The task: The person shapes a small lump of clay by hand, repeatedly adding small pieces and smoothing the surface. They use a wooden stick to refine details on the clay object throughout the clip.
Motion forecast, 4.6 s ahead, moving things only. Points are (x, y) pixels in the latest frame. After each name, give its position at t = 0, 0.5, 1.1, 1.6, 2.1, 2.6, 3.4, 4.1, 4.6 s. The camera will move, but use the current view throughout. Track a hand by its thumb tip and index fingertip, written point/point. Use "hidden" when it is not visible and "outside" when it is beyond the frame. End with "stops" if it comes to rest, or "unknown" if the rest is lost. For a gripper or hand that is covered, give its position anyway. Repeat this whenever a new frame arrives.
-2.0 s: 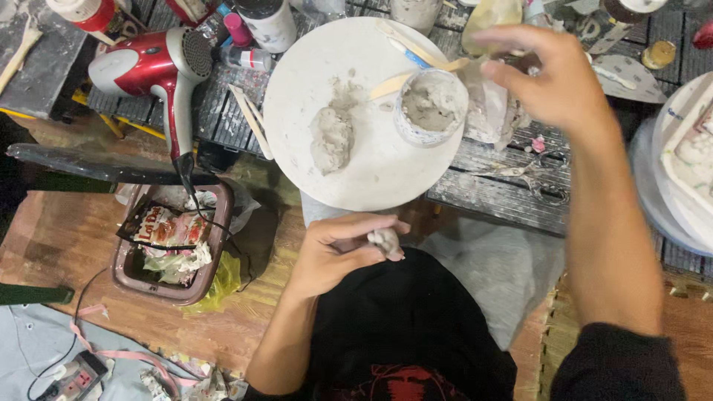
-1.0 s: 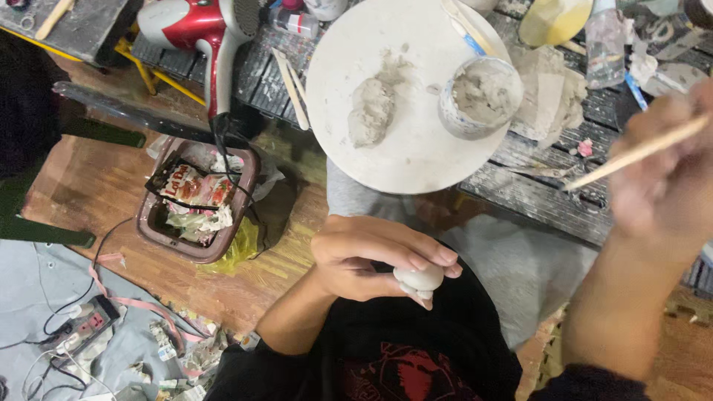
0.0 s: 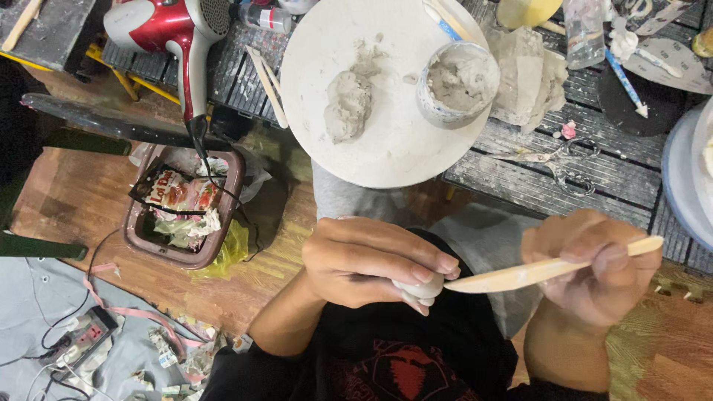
small gray clay figurine: (420, 288) (424, 291) (430, 308) (429, 305) (428, 298) (430, 295) (413, 285) (401, 220) (391, 201)
wooden sculpting knife: (554, 267) (558, 279) (540, 281) (549, 276) (566, 279) (554, 285) (601, 264) (500, 80) (507, 75)
left hand: (418, 301)/(425, 272) (417, 299)/(426, 275) (421, 315)/(429, 293) (422, 321)/(427, 290) (424, 320)/(430, 283) (432, 314)/(437, 278) (412, 296)/(429, 272) (409, 243)/(406, 205) (395, 226)/(393, 193)
right hand: (624, 256)/(577, 260) (625, 268)/(575, 266) (604, 267)/(559, 273) (615, 263)/(566, 271) (635, 258)/(582, 269) (621, 275)/(574, 276) (643, 278)/(614, 261) (488, 84)/(492, 66) (507, 83)/(510, 68)

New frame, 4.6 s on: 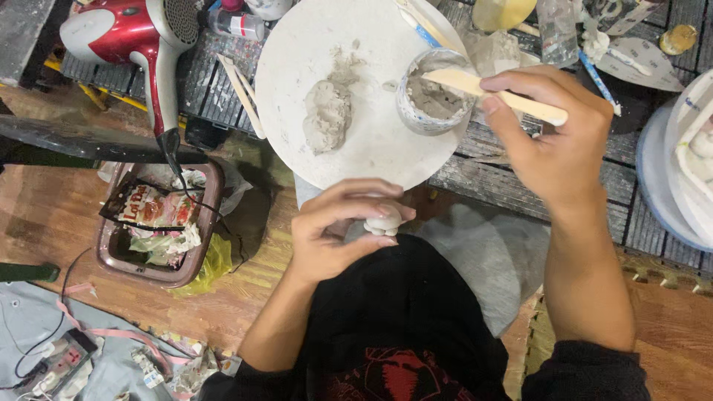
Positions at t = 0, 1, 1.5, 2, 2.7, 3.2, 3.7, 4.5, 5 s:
small gray clay figurine: (383, 221) (399, 225) (406, 235) (416, 248) (420, 252) (420, 259) (424, 259) (428, 255) (430, 257)
wooden sculpting knife: (495, 95) (520, 216) (541, 229) (552, 236) (552, 243) (554, 236) (553, 244) (533, 257) (559, 257)
left hand: (389, 245)/(386, 212) (396, 250)/(396, 209) (392, 249)/(410, 209) (395, 250)/(422, 226) (399, 260)/(424, 228) (403, 265)/(425, 232) (406, 263)/(431, 228) (411, 260)/(431, 230) (412, 263)/(434, 233)
right hand: (493, 98)/(496, 85) (556, 208)/(529, 213) (570, 218)/(545, 218) (570, 223)/(550, 221) (575, 222)/(552, 222) (578, 224)/(555, 224) (582, 234)/(554, 228) (553, 269)/(544, 253) (598, 259)/(564, 243)

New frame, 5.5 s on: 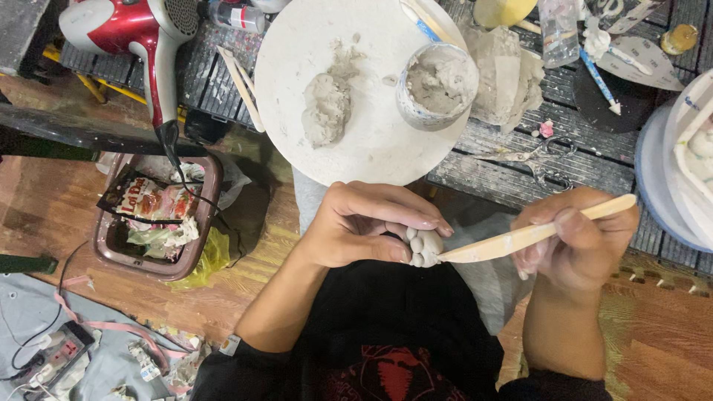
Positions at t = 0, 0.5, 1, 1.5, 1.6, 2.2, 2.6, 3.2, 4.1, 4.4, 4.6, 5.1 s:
small gray clay figurine: (424, 246) (422, 239) (424, 241) (424, 243) (426, 244) (428, 248) (431, 254) (429, 256) (435, 257) (422, 252) (406, 249) (395, 254)
wooden sculpting knife: (537, 232) (551, 248) (552, 243) (544, 247) (551, 240) (557, 250) (545, 260) (559, 254) (575, 176) (553, 140) (492, 173) (454, 169)
left hand: (405, 253)/(424, 223) (406, 254)/(417, 216) (414, 259)/(419, 218) (416, 266)/(421, 222) (414, 267)/(420, 223) (418, 271)/(424, 231) (417, 274)/(420, 238) (412, 278)/(414, 237) (434, 266)/(396, 281) (424, 265)/(402, 250) (416, 260)/(384, 234) (401, 272)/(366, 216)
right hand: (575, 216)/(545, 229) (594, 242)/(564, 235) (592, 243)/(561, 234) (580, 242)/(551, 230) (588, 240)/(560, 227) (593, 249)/(562, 240) (586, 256)/(556, 248) (596, 251)/(567, 247) (604, 184)/(587, 172) (558, 150)/(558, 133) (484, 176)/(488, 168) (453, 171)/(455, 162)

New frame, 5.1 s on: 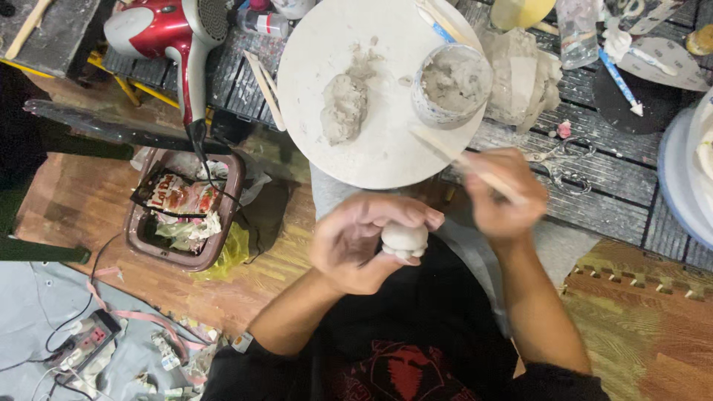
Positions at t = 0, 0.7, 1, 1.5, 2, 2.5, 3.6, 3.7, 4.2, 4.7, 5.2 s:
small gray clay figurine: (404, 241) (423, 262) (435, 318) (456, 398) outside outside (450, 237) (456, 241) (436, 239) (439, 258) (543, 342)
wooden sculpting knife: (468, 165) (572, 269) (611, 331) outside outside outside (552, 345) (559, 339) (509, 331) (517, 341) outside
left hand: (410, 260)/(376, 202) (422, 291)/(401, 212) (425, 343)/(404, 273) (433, 398)/(420, 348) outside/(428, 380) outside (450, 258)/(458, 205) (459, 266)/(468, 215) (432, 254)/(444, 208) (432, 275)/(443, 219) (524, 359)/(556, 307)
right hand: (467, 167)/(469, 158) (603, 267)/(578, 261) (645, 330)/(609, 313) outside outside outside (544, 362)/(558, 337) (548, 353)/(566, 332) (500, 353)/(522, 314) (512, 376)/(524, 326) outside

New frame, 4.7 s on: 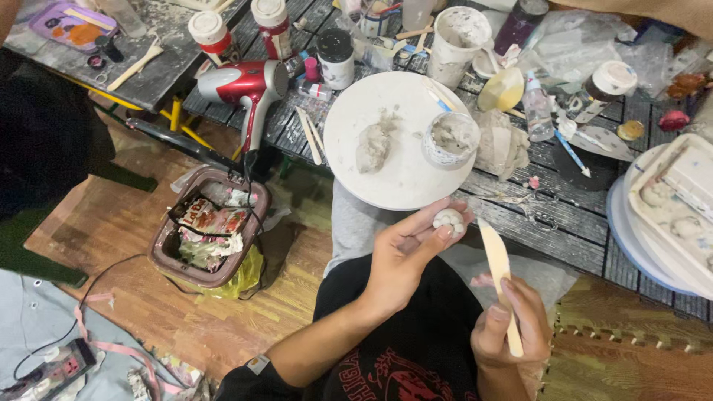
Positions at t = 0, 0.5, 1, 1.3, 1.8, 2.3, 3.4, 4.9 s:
small gray clay figurine: (449, 223) (518, 277) outside outside outside outside outside outside
wooden sculpting knife: (502, 284) (577, 372) outside outside outside outside outside outside
left hand: (445, 233)/(451, 198) (507, 290)/(525, 253) outside outside outside outside outside outside/(664, 391)
right hand: (500, 305)/(507, 277) outside/(597, 375) outside outside outside outside outside outside

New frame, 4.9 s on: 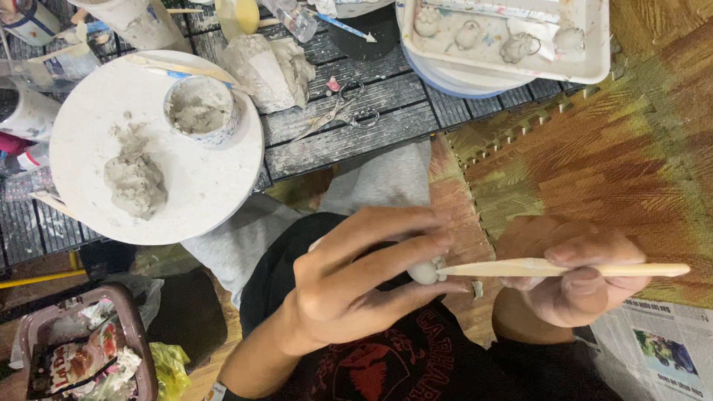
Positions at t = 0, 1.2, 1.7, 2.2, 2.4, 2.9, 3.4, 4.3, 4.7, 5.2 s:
small gray clay figurine: (427, 270) (436, 279) (441, 278) (444, 273) (437, 252) (434, 256) (435, 258) (448, 288) (449, 299) (442, 279)
wooden sculpting knife: (563, 268) (550, 254) (548, 253) (562, 267) (578, 278) (555, 291) (566, 283) (566, 268) (530, 290) (543, 299)
left hand: (451, 294)/(441, 239) (453, 298)/(447, 241) (453, 300)/(446, 242) (457, 296)/(454, 245) (455, 270)/(444, 226) (452, 272)/(439, 226) (454, 274)/(438, 225) (462, 311)/(446, 264) (465, 326)/(446, 276) (454, 315)/(442, 267)
right hand: (589, 277)/(560, 254) (577, 255)/(546, 242) (580, 251)/(553, 237) (586, 268)/(564, 258) (592, 289)/(569, 268) (547, 294)/(546, 277) (560, 280)/(563, 267) (588, 282)/(560, 263) (550, 298)/(541, 286) (579, 317)/(565, 300)

